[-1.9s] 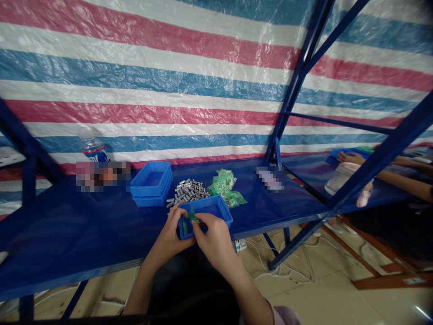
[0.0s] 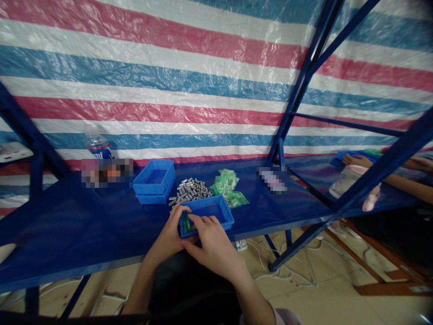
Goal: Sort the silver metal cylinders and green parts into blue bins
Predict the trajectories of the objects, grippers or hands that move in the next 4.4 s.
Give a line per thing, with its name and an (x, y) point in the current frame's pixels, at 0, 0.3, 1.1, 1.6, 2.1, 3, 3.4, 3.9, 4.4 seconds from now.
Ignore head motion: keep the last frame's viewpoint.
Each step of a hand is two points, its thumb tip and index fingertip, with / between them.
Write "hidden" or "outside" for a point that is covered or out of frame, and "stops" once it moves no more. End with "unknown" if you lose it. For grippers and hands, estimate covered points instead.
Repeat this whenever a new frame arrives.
green part packet: (238, 199) (238, 199) (238, 199) (235, 197) (240, 191) (191, 224) (189, 222) stops
left hand: (196, 232)/(191, 213) (196, 231)/(191, 215) (199, 234)/(188, 223) (199, 234)/(187, 223) (199, 234)/(187, 223) (196, 233)/(190, 220) (193, 234)/(193, 211) stops
right hand: (186, 242)/(187, 216) (184, 242)/(188, 208) (212, 210)/(212, 195) (234, 202)/(240, 194) (239, 195)/(235, 191) (197, 215)/(193, 213) (190, 221)/(190, 201) (185, 227)/(185, 205) (185, 227)/(185, 205)

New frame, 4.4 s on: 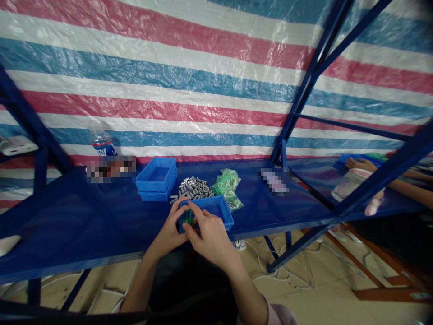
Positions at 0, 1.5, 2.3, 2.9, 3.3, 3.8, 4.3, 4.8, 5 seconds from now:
green part packet: (235, 204) (235, 201) (241, 198) (201, 218) (202, 218) (195, 220) (191, 221) stops
left hand: (195, 227)/(195, 208) (199, 229)/(193, 218) (199, 229)/(193, 218) (199, 229)/(193, 217) (199, 229)/(193, 217) (199, 229)/(193, 216) (197, 229)/(195, 212) (198, 229)/(190, 220) (198, 229)/(190, 221)
right hand: (187, 225)/(188, 203) (232, 201)/(238, 196) (248, 193)/(251, 195) (207, 210)/(206, 211) (210, 208)/(207, 201) (200, 214)/(201, 193) (197, 220)/(191, 199) (197, 221)/(190, 205) (197, 221)/(191, 204)

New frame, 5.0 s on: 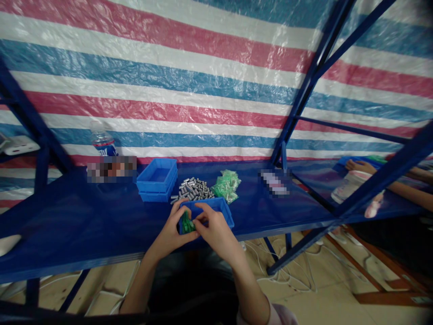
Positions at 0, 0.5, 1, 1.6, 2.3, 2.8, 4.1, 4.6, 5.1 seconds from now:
bunch of green part packets: (187, 222) (188, 223) (187, 222) (188, 222) (192, 220) (194, 217) (196, 216) (193, 216) (191, 216)
green part packet: hidden hidden (231, 196) (237, 198) (217, 202) (201, 215) hidden hidden hidden
left hand: (198, 230)/(190, 221) (199, 231)/(190, 221) (199, 230)/(191, 220) (197, 225)/(191, 219) (201, 224)/(195, 217) (205, 225)/(201, 218) (205, 223)/(203, 216) (206, 220)/(201, 215) (205, 219)/(202, 215)
right hand: (197, 222)/(191, 205) (229, 194)/(226, 187) (226, 201)/(227, 190) (235, 196)/(238, 186) (219, 202)/(216, 192) (207, 210)/(201, 200) (229, 187)/(227, 179) (226, 194)/(229, 185) (240, 187)/(238, 187)

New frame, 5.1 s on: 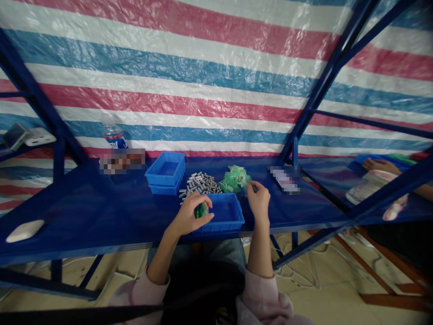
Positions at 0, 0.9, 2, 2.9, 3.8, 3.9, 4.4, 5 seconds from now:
green part packet: (246, 189) (223, 210) (208, 211) hidden hidden hidden hidden hidden
left hand: (214, 214)/(212, 210) (213, 217)/(212, 204) (212, 220)/(213, 201) (217, 218)/(214, 206) stops
right hand: (249, 183)/(247, 182) (228, 204)/(226, 201) (214, 210)/(210, 189) (217, 206)/(210, 191) (234, 194)/(232, 183) (234, 194)/(232, 183) (237, 191)/(239, 179) (246, 184)/(248, 181)

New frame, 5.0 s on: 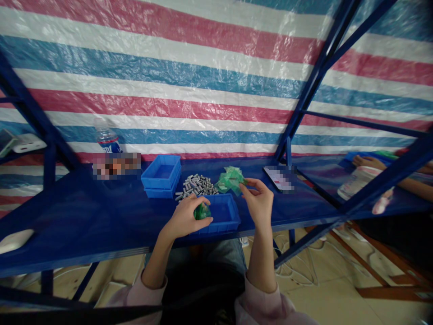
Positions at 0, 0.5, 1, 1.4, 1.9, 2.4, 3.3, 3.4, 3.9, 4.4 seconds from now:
green part packet: (237, 185) (221, 210) (213, 212) (212, 212) (208, 211) hidden hidden hidden hidden hidden
right hand: (241, 184)/(243, 181) (226, 200)/(221, 199) (220, 205)/(213, 201) (222, 208)/(209, 197) (217, 213)/(207, 194) (215, 213)/(207, 196) (217, 213)/(208, 197) (216, 213)/(207, 198) (216, 212)/(206, 195) (237, 188)/(232, 180)

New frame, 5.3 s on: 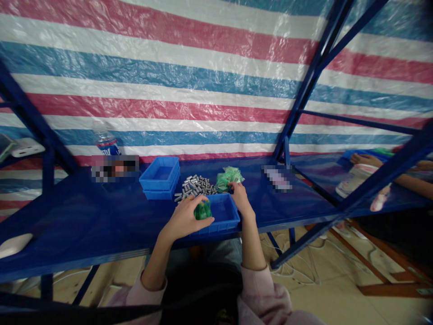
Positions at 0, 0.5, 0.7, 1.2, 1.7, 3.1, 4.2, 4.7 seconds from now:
green part packet: hidden hidden hidden (223, 183) (223, 184) (221, 211) (211, 210) hidden
left hand: (213, 218)/(209, 204) (211, 218)/(210, 204) (210, 218)/(211, 206) (210, 217)/(212, 206) (209, 217)/(211, 207) (209, 217)/(210, 207) (215, 218)/(218, 203) (217, 217)/(216, 209)
right hand: (227, 192)/(227, 184) (225, 192)/(226, 185) (224, 192)/(226, 187) (225, 193)/(223, 191) (229, 194)/(224, 184) (226, 207)/(228, 213) (213, 209)/(213, 222) (214, 209)/(216, 221)

